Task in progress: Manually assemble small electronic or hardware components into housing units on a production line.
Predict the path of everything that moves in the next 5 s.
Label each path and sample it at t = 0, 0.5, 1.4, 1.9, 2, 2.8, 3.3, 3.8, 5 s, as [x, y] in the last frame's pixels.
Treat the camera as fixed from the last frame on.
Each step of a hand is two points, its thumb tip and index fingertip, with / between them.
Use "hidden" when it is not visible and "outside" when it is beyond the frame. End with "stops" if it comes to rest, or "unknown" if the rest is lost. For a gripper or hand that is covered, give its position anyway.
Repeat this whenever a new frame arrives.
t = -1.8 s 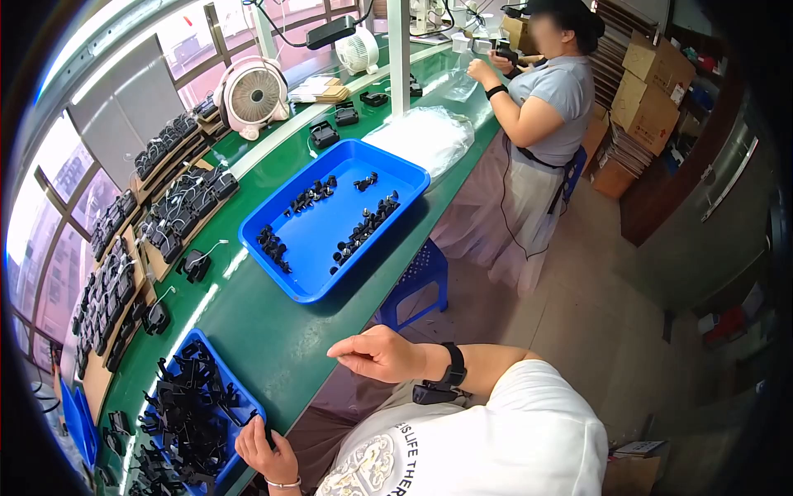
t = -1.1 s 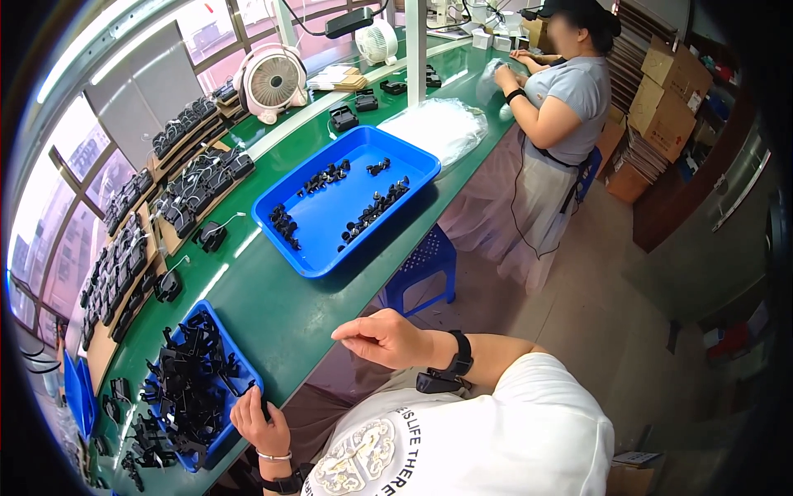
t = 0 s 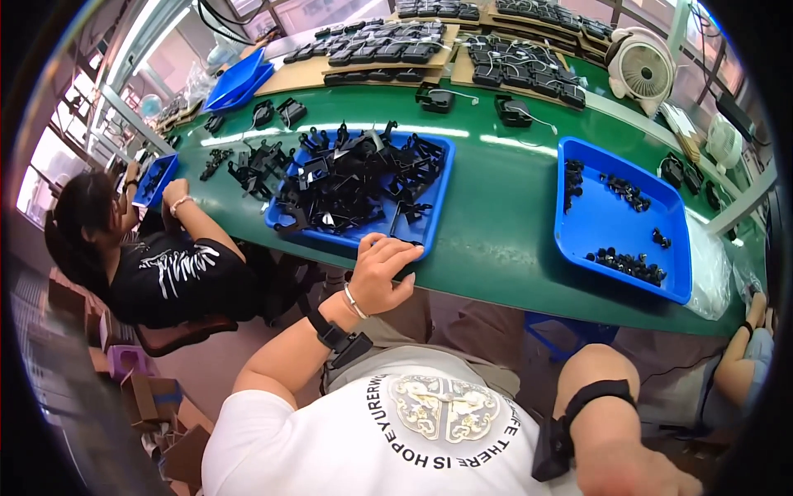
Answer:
black housing with white cable: [487, 76] [487, 76] [487, 76] [486, 80] [488, 81] [510, 22] [418, 213] [367, 273] [357, 285]
left hand: [407, 277]/[419, 252] [430, 294]/[444, 260] [418, 265]/[431, 248] [362, 287]/[367, 280] [361, 284]/[365, 277] [382, 278]/[393, 251] [400, 285]/[412, 248] [356, 282]/[380, 252] [346, 289]/[365, 266]

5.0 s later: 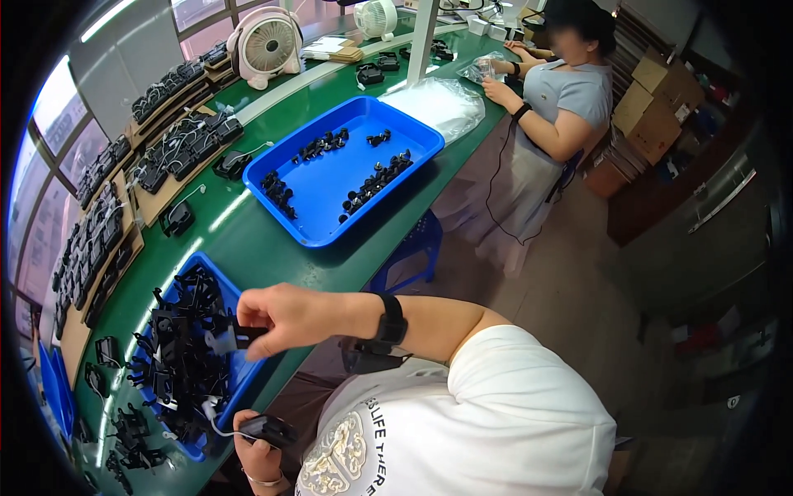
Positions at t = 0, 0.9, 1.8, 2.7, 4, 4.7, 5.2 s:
black housing with white cable: [266, 430] [263, 417] [254, 393] [251, 378] [254, 393] [237, 372] [234, 360]
black metal U-shaped bracket: [238, 337] [264, 313] [292, 304] [286, 361] [290, 387] [263, 380] [255, 386]
left hand: [264, 442]/[253, 414] [263, 413]/[246, 394] [249, 404]/[242, 379] [229, 383]/[245, 367] [240, 422]/[225, 383] [244, 394]/[212, 359] [220, 371]/[203, 350]
right hand: [252, 348]/[249, 326] [279, 315]/[272, 316] [291, 303]/[281, 302] [284, 360]/[278, 355] [307, 398]/[284, 380] [268, 387]/[262, 370] [299, 295]/[295, 263]

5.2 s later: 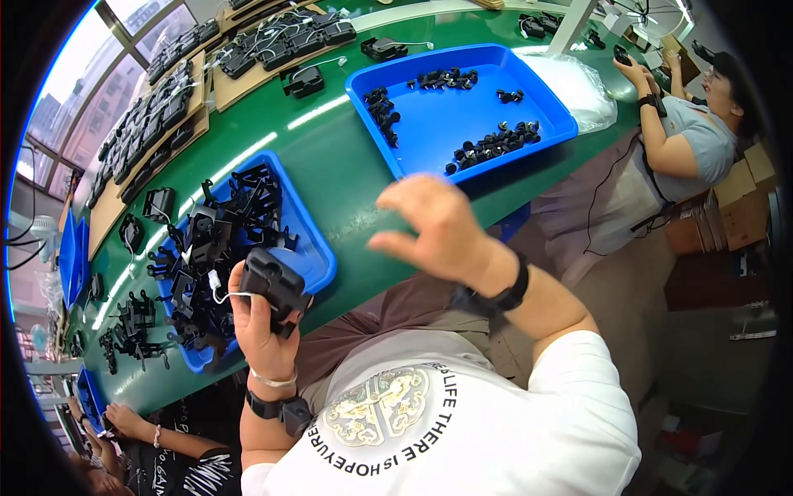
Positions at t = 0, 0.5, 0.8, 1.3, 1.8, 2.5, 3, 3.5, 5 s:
black housing with white cable: [273, 283] [296, 318] [290, 320] [294, 329] [296, 328] [297, 324] [301, 324] [297, 318] [289, 313]
black metal U-shaped bracket: [289, 322] [312, 352] [308, 354] [308, 368] [314, 362] [317, 356] [320, 356] [320, 351] [316, 341]
blue tray of black thumb screws: [461, 114] [450, 138] [433, 139] stops
black thumb screw: hidden hidden hidden [399, 175] [329, 312] [323, 311] [325, 314] [328, 304] [326, 296]
left hand: [253, 298]/[241, 264] [279, 330]/[274, 281] [276, 332]/[272, 286] [278, 341]/[278, 294] [294, 338]/[278, 296] [300, 332]/[280, 293] [305, 332]/[285, 293] [313, 330]/[280, 289] [308, 322]/[269, 287]
right hand: [377, 237]/[386, 200] [414, 239]/[416, 218] [410, 191]/[407, 170] [401, 180]/[392, 172] [344, 315]/[328, 300] [336, 312]/[320, 303] [337, 312]/[322, 304] [336, 308]/[327, 295] [322, 312]/[326, 289]

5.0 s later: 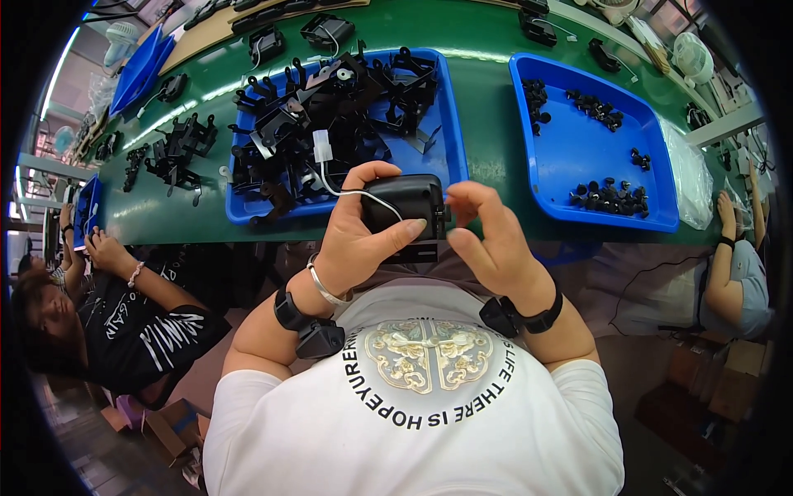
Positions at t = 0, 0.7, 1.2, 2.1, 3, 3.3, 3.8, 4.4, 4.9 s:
black housing with white cable: [403, 208] [405, 210] [405, 208] [405, 212] [416, 221] [412, 217] [425, 230] [414, 228] [393, 207]
black metal U-shaped bracket: [415, 252] [416, 253] [419, 251] [418, 259] [425, 267] [422, 261] [436, 270] [426, 269] [399, 252]
black thumb screw: [447, 213] [449, 214] [446, 214] [449, 212] [461, 222] [456, 220] hidden hidden hidden
left hand: [421, 228]/[395, 171] [423, 231]/[399, 173] [424, 230]/[401, 172] [420, 236]/[397, 178] [435, 252]/[417, 191] [432, 246]/[413, 189] [432, 251]/[414, 196] [425, 256]/[411, 201] [403, 231]/[387, 182]
right hand: [439, 225]/[447, 207] [447, 214]/[458, 207] [448, 211]/[457, 211] [441, 214]/[439, 181] [465, 228]/[450, 190] [459, 229]/[450, 191] [457, 221]/[453, 188] [445, 228]/[450, 181] [435, 221]/[441, 193]

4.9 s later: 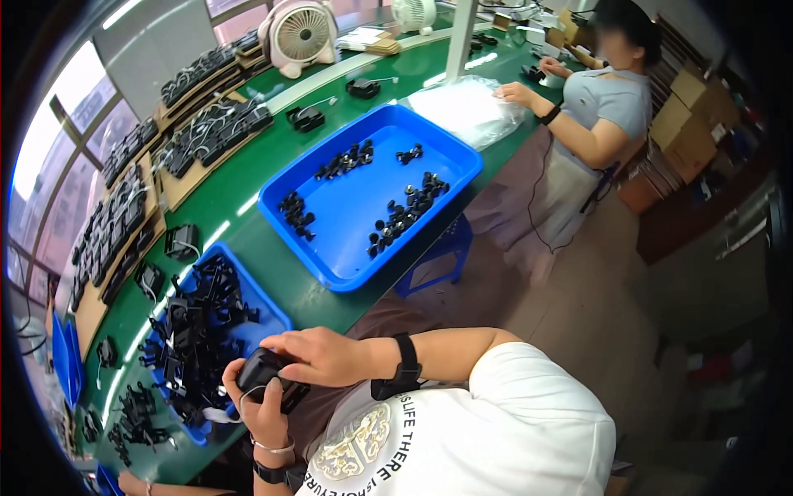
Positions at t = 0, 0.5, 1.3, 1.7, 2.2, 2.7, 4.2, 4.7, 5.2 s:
black housing with white cable: [264, 374] [266, 376] [290, 381] [264, 380] [258, 379] [289, 383] [265, 390] [268, 383] [275, 381]
black metal U-shaped bracket: [292, 397] [298, 398] [318, 400] [292, 385] [290, 383] [321, 393] [237, 375] [236, 368] [245, 364]
black thumb screw: hidden hidden hidden hidden hidden hidden [263, 321] [270, 306] [275, 291]
left hand: [280, 385]/[250, 362] [281, 387]/[245, 364] [304, 389]/[282, 364] [283, 382]/[258, 374] [276, 381]/[247, 375] [305, 399]/[269, 367] [249, 397]/[243, 369] [256, 387]/[246, 363] [264, 383]/[251, 359]
right hand: [282, 368]/[271, 348] [281, 368]/[269, 346] [282, 350]/[275, 348] [303, 417]/[261, 375] [294, 413]/[254, 354] [309, 387]/[276, 354] [269, 319]/[258, 310] [277, 297]/[267, 303] [283, 278]/[273, 290]

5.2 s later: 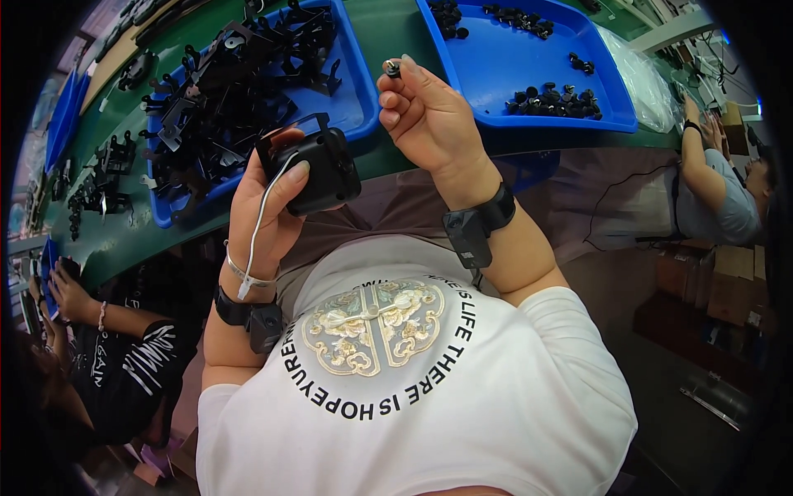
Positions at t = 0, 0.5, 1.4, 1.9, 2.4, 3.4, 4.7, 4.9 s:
black housing with white cable: [317, 172] [300, 158] [297, 176] [293, 169] [288, 165] [293, 150] [283, 139] [281, 136]
black metal U-shaped bracket: [291, 131] [275, 127] [281, 138] [280, 135] [277, 138] [287, 127] [276, 114] [274, 114]
black thumb screw: [393, 68] [368, 107] [334, 165] [345, 159] [333, 155] hidden hidden hidden
left hand: [304, 168]/[300, 131] [284, 154]/[276, 116] [277, 154]/[278, 130] [297, 164]/[276, 131] [291, 162]/[267, 137] [300, 158]/[272, 130] [290, 139]/[267, 113] [285, 136]/[262, 110]
right hand: [414, 61]/[391, 66] [378, 107]/[371, 90] [332, 186]/[337, 159] [343, 165]/[349, 160] [333, 160]/[338, 151] [349, 125]/[351, 150] [333, 121]/[334, 129] [320, 128]/[327, 120]

